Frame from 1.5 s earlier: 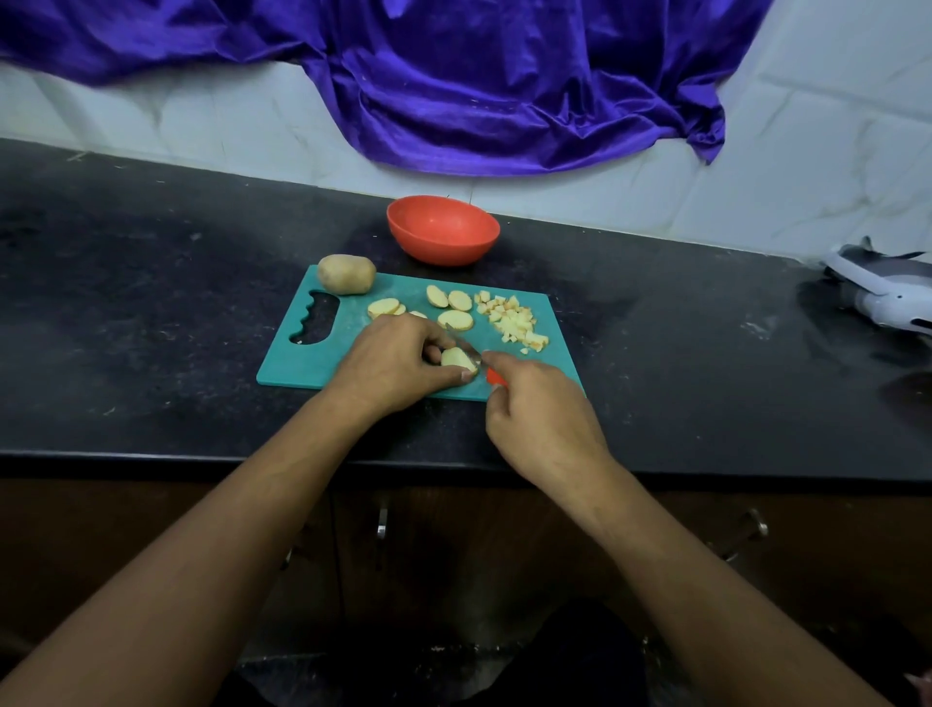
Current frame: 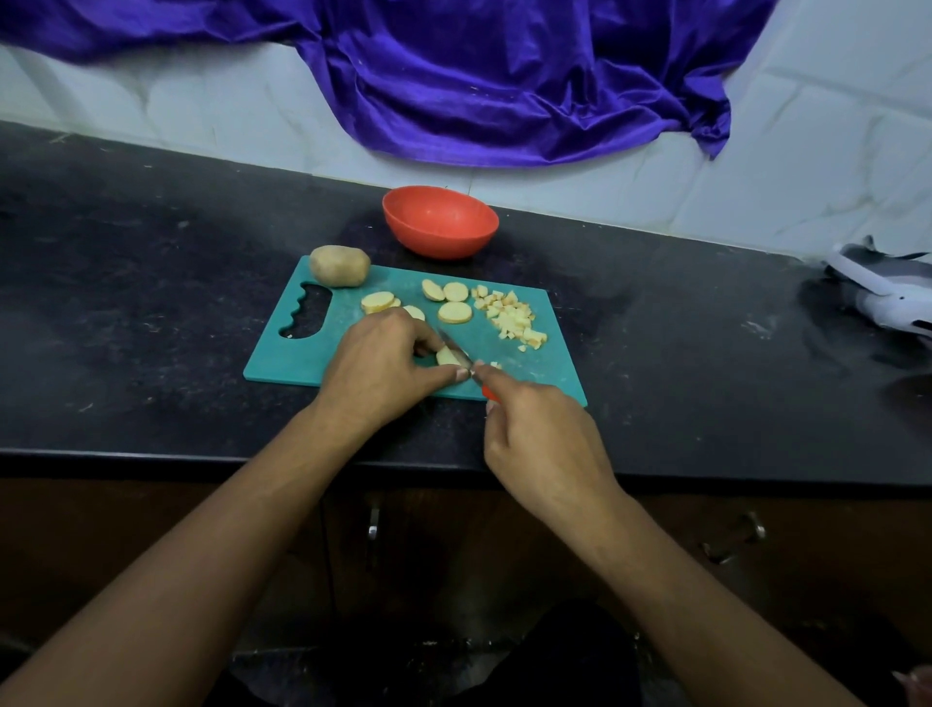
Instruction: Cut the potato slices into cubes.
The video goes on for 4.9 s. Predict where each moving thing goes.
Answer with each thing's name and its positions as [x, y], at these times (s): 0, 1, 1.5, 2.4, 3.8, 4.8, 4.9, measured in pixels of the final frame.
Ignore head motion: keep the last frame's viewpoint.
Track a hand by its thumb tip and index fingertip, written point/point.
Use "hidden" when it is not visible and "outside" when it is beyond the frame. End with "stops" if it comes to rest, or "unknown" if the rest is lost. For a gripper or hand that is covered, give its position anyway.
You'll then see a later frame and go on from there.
knife with orange handle: [478, 379] [499, 368] [473, 381] [474, 394] [531, 332] [474, 378] [476, 375]
round potato slice: [454, 312] [454, 312] [454, 312] [454, 312] [457, 352] [452, 364] [452, 363]
left hand: [465, 363]/[441, 339] [460, 368]/[441, 338] [448, 363]/[437, 341] [412, 349]/[418, 337] [466, 358]/[455, 341] [444, 365]/[441, 352] [444, 364]/[439, 350]
right hand: [488, 394]/[474, 342] [511, 375]/[494, 339] [481, 395]/[465, 342] [491, 408]/[465, 369] [540, 352]/[535, 314] [480, 394]/[469, 344] [486, 389]/[470, 343]

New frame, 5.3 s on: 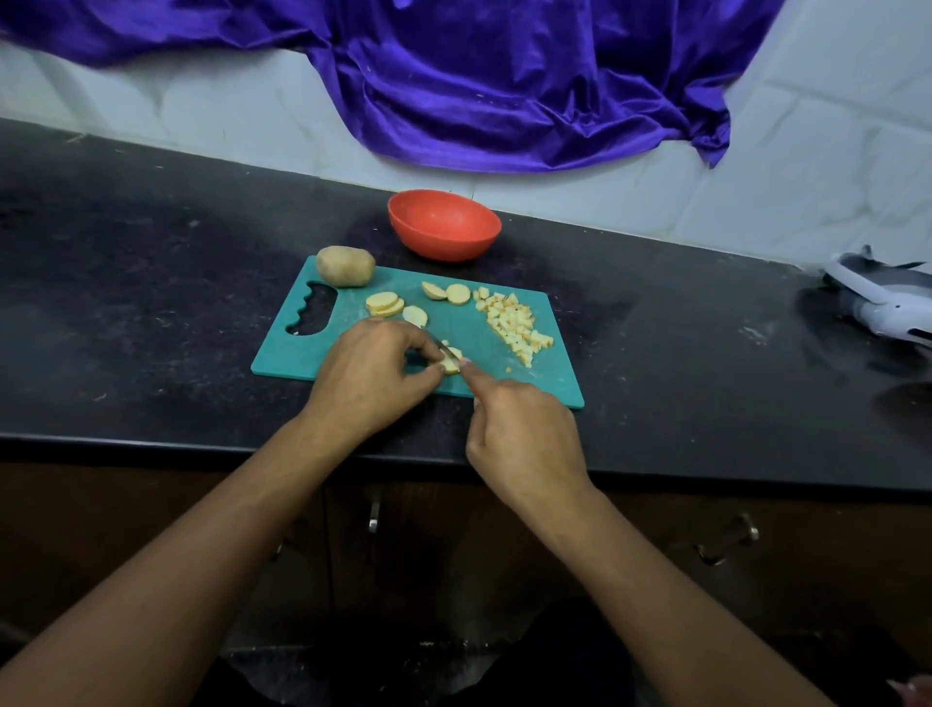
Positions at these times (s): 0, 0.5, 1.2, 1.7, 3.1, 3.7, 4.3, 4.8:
knife with orange handle: [466, 373] [460, 379] [453, 380] [517, 341] [478, 371] [481, 373] [469, 380] [464, 380]
left hand: [445, 361]/[442, 349] [443, 365]/[439, 360] [435, 365]/[433, 362] [411, 365]/[465, 336] [459, 359]/[447, 335] [456, 357]/[444, 333] [449, 363]/[438, 339] [445, 361]/[437, 345]
right hand: [473, 396]/[462, 343] [470, 396]/[456, 346] [465, 400]/[449, 350] [525, 358]/[517, 322] [484, 383]/[475, 334] [486, 386]/[475, 340] [477, 392]/[464, 347] [473, 395]/[458, 349]

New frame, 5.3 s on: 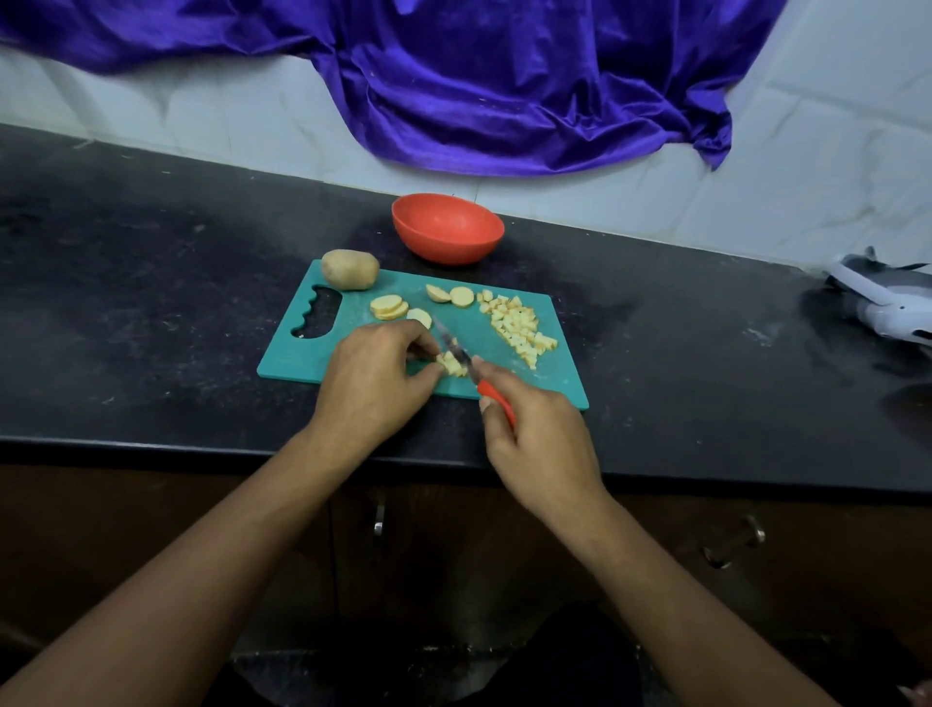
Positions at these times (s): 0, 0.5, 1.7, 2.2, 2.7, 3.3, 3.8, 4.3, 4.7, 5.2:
knife with orange handle: [476, 379] [499, 360] [600, 316] [589, 315] [480, 363] [465, 370] [453, 372] [464, 368] [505, 345] [501, 346]
round potato slice: [453, 364] [490, 340] hidden hidden hidden hidden hidden hidden hidden hidden
small potato slice: [419, 318] [419, 318] [424, 319] [440, 343] [446, 351] [436, 352] [434, 354] [427, 355] [437, 354] [440, 350]
left hand: [441, 362]/[437, 348] [409, 349]/[419, 327] [432, 326]/[413, 303] [461, 344]/[448, 334] [441, 351]/[434, 347] [427, 355]/[428, 350] [421, 356]/[422, 354] [414, 354]/[417, 350] [420, 360]/[471, 353] [445, 352]/[448, 335]
right hand: [483, 394]/[470, 348] [519, 372]/[497, 337] [597, 329]/[602, 306] [591, 332]/[593, 308] [488, 379]/[479, 324] [474, 384]/[460, 336] [467, 390]/[446, 347] [475, 383]/[458, 342] [513, 361]/[507, 326] [508, 362]/[504, 324]

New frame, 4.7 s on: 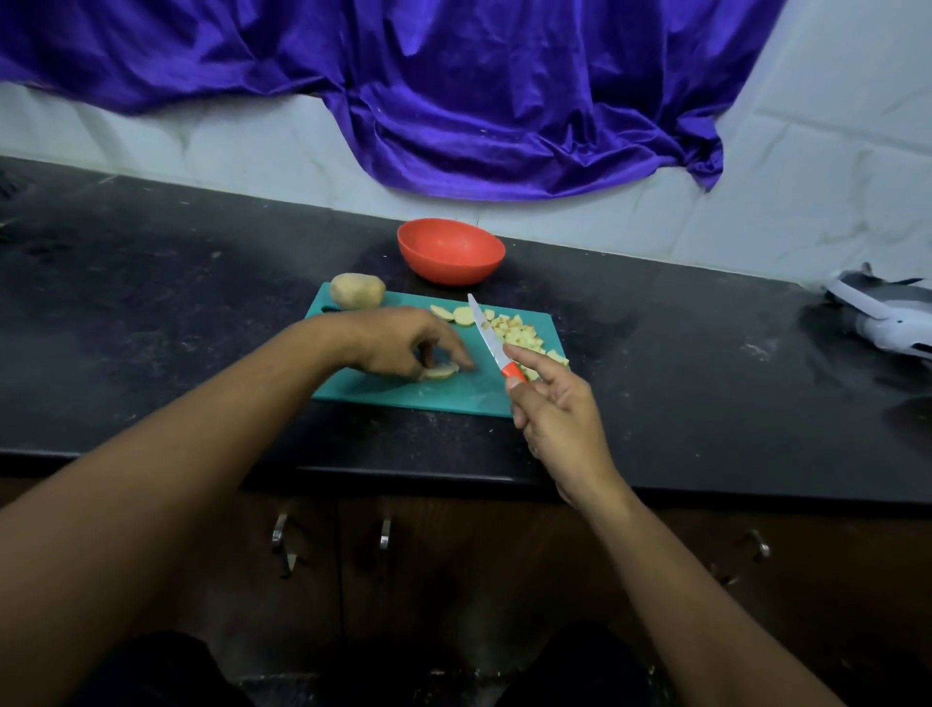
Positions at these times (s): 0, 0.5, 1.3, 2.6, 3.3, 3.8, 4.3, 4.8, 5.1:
knife with orange handle: [505, 361] [502, 363] [494, 369] [459, 380] [466, 377] [454, 394] [521, 349] stops
small potato slice: [440, 370] [437, 369] [433, 365] [432, 371] [438, 371] [478, 351] stops
potato end slice with skin: [441, 312] [441, 312] [441, 312] [441, 312] [441, 312] [441, 312] [441, 312] [450, 314] [440, 360]
left hand: [425, 377]/[473, 370] [448, 369]/[451, 353] [449, 368]/[439, 349] [432, 371]/[430, 368] [430, 372]/[426, 370] [396, 353]/[403, 340] [420, 342]/[419, 332] [449, 308]/[449, 308] [443, 350]/[449, 353]
right hand: [513, 377]/[507, 343] [509, 378]/[504, 342] [500, 385]/[497, 348] [468, 390]/[454, 350] [473, 384]/[460, 354] [473, 409]/[447, 372] [526, 370]/[521, 327] stops

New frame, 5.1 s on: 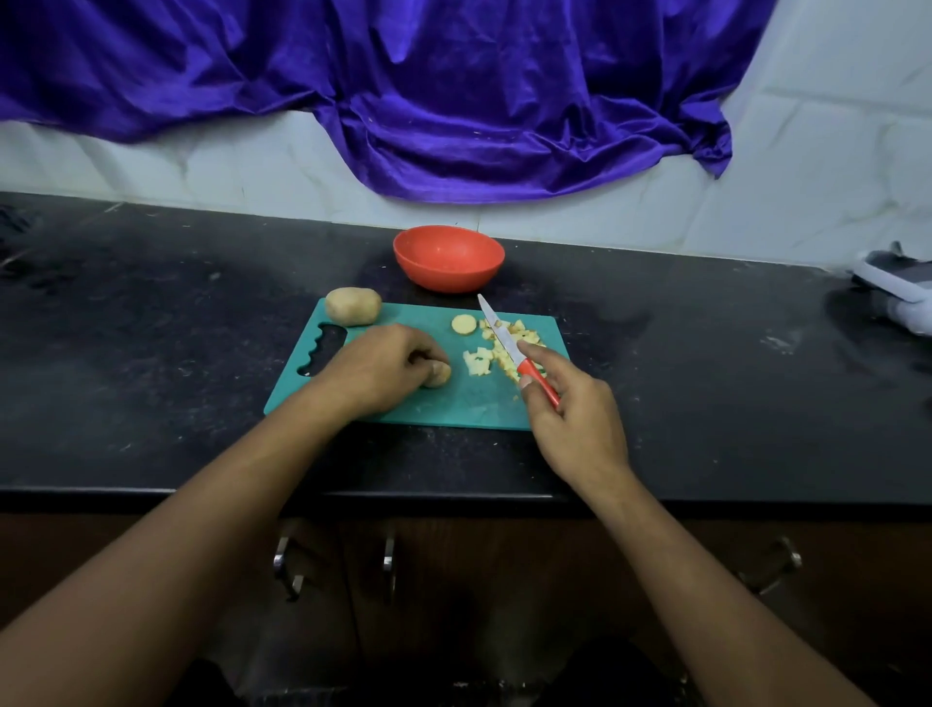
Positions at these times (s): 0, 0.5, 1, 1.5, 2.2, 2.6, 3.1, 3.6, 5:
knife with orange handle: [520, 360] [482, 388] [451, 397] [445, 400] [440, 405] [443, 403] stops
potato end slice with skin: [437, 373] [436, 386] [433, 390] stops
left hand: [440, 363]/[446, 366] [442, 380]/[435, 371] [434, 387]/[429, 381] [430, 388]/[425, 377] stops
right hand: [528, 380]/[521, 339] [490, 404]/[476, 354] [461, 414]/[449, 363] [458, 417]/[441, 370] [453, 420]/[434, 370] [453, 419]/[438, 369] [454, 418]/[439, 367] [450, 419]/[438, 371] [458, 416]/[439, 374]

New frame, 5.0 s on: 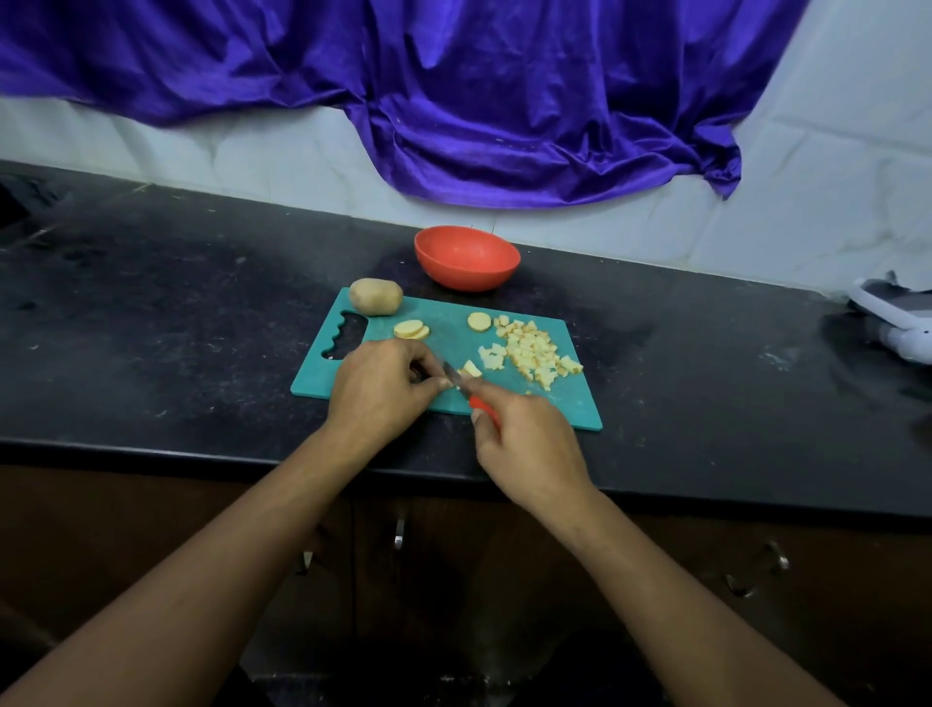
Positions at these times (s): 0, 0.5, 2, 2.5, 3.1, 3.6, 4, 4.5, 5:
knife with orange handle: [467, 394] [513, 363] [468, 390] [466, 384] [473, 378] [470, 376] [463, 382] [461, 388] [464, 378]
potato end slice with skin: [447, 380] [467, 376] [449, 375] stops
left hand: [449, 375]/[442, 371] [459, 387]/[491, 368] [452, 380]/[448, 362] stops
right hand: [476, 403]/[460, 363] [522, 381]/[516, 347] [471, 396]/[465, 356] [472, 396]/[465, 350] [479, 395]/[471, 349] [472, 391]/[464, 346] [468, 390]/[460, 352] [468, 402]/[459, 358] [476, 391]/[464, 352]

